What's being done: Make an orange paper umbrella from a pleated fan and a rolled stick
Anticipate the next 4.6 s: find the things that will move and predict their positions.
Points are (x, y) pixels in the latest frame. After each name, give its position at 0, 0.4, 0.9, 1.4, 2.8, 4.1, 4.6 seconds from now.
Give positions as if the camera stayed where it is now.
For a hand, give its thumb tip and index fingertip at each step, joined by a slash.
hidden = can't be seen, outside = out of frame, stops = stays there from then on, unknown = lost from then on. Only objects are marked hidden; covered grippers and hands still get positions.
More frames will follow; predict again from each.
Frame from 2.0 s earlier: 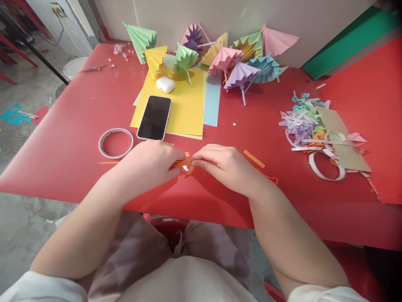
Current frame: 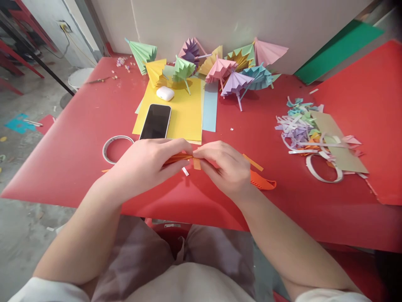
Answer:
orange paper umbrella: (173, 158) (185, 157) (196, 154) (180, 165) (193, 161) (181, 169) (187, 162)
left hand: (182, 158)/(189, 157) (186, 159)/(189, 158) (182, 159)/(185, 161) (185, 162)/(181, 161) (178, 160)/(176, 165) (202, 165)/(193, 173) (206, 159)/(197, 168)
right hand: (201, 158)/(188, 159) (202, 155)/(191, 159) (194, 154)/(192, 151) (202, 159)/(193, 162) (198, 158)/(196, 158) (204, 156)/(200, 154) (207, 150)/(208, 153)

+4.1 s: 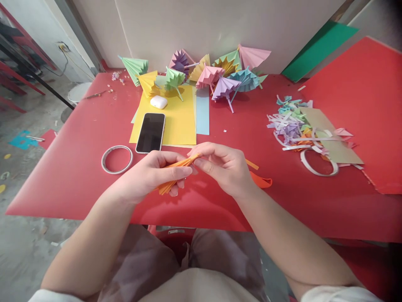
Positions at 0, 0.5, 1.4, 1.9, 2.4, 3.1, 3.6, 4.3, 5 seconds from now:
orange paper umbrella: (174, 174) (179, 168) (176, 173) (173, 170) (175, 173) (181, 170) (185, 166) (174, 171) (179, 183)
left hand: (193, 170)/(186, 178) (196, 164)/(189, 173) (196, 170)/(186, 179) (183, 168)/(182, 177) (177, 171)/(170, 185) (174, 172)/(169, 182) (179, 170)/(171, 182) (188, 168)/(185, 182) (190, 164)/(195, 181)
right hand: (193, 161)/(190, 159) (196, 156)/(198, 158) (200, 158)/(191, 162) (195, 161)/(189, 163) (192, 165)/(189, 166) (187, 166)/(185, 168) (188, 164)/(189, 164) (193, 158)/(194, 163) (199, 157)/(190, 154)

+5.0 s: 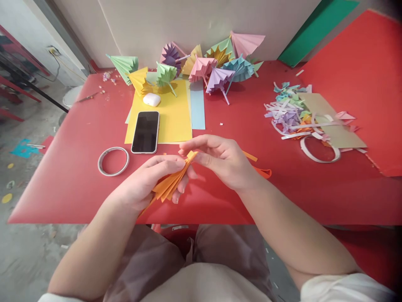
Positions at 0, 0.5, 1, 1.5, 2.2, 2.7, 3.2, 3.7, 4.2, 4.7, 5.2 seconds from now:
orange paper umbrella: (171, 182) (174, 179) (176, 176) (177, 165) (175, 161) (177, 158) (177, 156) (137, 167) (138, 168) (145, 164) (156, 142)
orange utility knife: (262, 172) (262, 172) (262, 172) (262, 172) (262, 172) (262, 172) (262, 172) (262, 172) (234, 164) (233, 161) (243, 163)
left hand: (183, 162)/(188, 179) (185, 156)/(192, 170) (186, 154)/(190, 167) (185, 161)/(184, 160) (178, 159)/(178, 160) (175, 155)/(175, 160) (178, 157)/(173, 158) (176, 160)/(179, 167) (177, 161)/(179, 169) (191, 156)/(192, 165) (127, 99)/(133, 104)
right hand: (190, 153)/(182, 151) (191, 149)/(192, 155) (195, 150)/(189, 153) (188, 147)/(189, 153) (183, 153)/(185, 155) (185, 156)/(181, 159) (186, 153)/(181, 156) (190, 153)/(185, 156) (239, 171)/(229, 155) (237, 171)/(231, 155) (193, 186)/(185, 172)

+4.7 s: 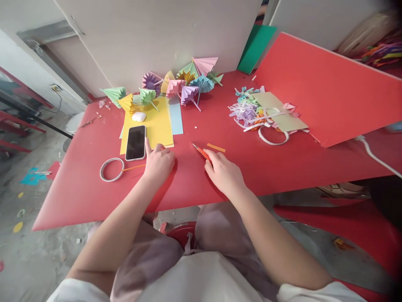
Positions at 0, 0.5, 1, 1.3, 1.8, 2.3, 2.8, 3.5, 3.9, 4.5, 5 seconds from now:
orange paper umbrella: (137, 167) (138, 145) (149, 156) (150, 158) (149, 164) (159, 168) (171, 159) (221, 120) (210, 125) (203, 125) (203, 125)
orange utility knife: (205, 155) (216, 156) stops
orange paper strip: (216, 148) (216, 148) (216, 148) (216, 148) (216, 148) (216, 148) (216, 148) (216, 148) (216, 148) (229, 154) (243, 161)
left hand: (172, 156)/(175, 163) (113, 125)/(118, 127) (131, 138)/(138, 137) (131, 140)/(138, 140) (149, 149)/(148, 147) (162, 153)/(160, 153) (152, 151)/(157, 145) (161, 171)/(165, 174) (168, 177)/(168, 171) (162, 172)/(161, 160) (154, 165)/(155, 160)
right hand: (209, 162)/(205, 151) (168, 174)/(164, 167) (163, 179)/(164, 187) (163, 181)/(163, 189) (157, 186)/(159, 193) (159, 179)/(159, 185) (171, 173)/(172, 174) (225, 128)/(229, 128) (226, 137)/(224, 136) (227, 153)/(219, 150) (253, 174)/(247, 164)

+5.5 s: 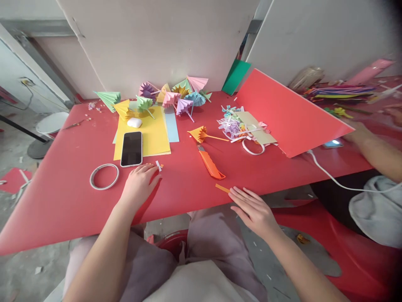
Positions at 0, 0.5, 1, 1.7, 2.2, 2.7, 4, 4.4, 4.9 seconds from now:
white tape roll: (104, 176) (100, 174) (109, 177) (138, 160) (145, 161) (146, 165) (153, 161) stops
orange paper strip: (223, 189) (168, 185) (156, 176) stops
small white paper scrap: (159, 166) (159, 166) (159, 166) (166, 157) (172, 150) (172, 150) hidden hidden hidden
left hand: (159, 175)/(159, 170) (126, 169)/(127, 173) (115, 184)/(111, 192) (137, 170)/(136, 171) (141, 169)/(142, 170) (147, 172)/(148, 175) (156, 172)/(162, 165) (159, 171)/(160, 163) (156, 170)/(158, 165)
right hand: (234, 205)/(226, 194) (184, 191)/(176, 188) (168, 169)/(162, 169) (160, 167)/(158, 170) (173, 149)/(171, 150) (173, 151)/(171, 149) (162, 167)/(157, 159) (164, 165)/(159, 165) (161, 167)/(163, 165)

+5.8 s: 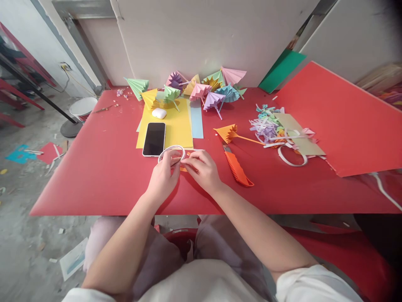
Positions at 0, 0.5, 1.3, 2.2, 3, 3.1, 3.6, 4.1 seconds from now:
white tape roll: (172, 155) (176, 157) (170, 154) (126, 162) stops
orange paper strip: (184, 169) (184, 169) (184, 169) (192, 171) (192, 174) stops
short piece of white tape: hidden hidden (192, 156) (194, 152) (187, 161) (186, 162) (185, 163) (184, 158)
left hand: (178, 164)/(180, 156) (178, 166)/(180, 159) (171, 159)/(167, 154) (203, 188)/(196, 171) (185, 164)/(187, 164) (184, 164)/(186, 166) (185, 165)/(186, 168) (179, 159)/(179, 163)
right hand: (185, 163)/(180, 163) (185, 164)/(182, 165) (193, 158)/(191, 160) (196, 154)/(194, 148) (190, 161)/(187, 161) (189, 162)/(185, 162) (188, 163)/(182, 159) (190, 156)/(190, 158)

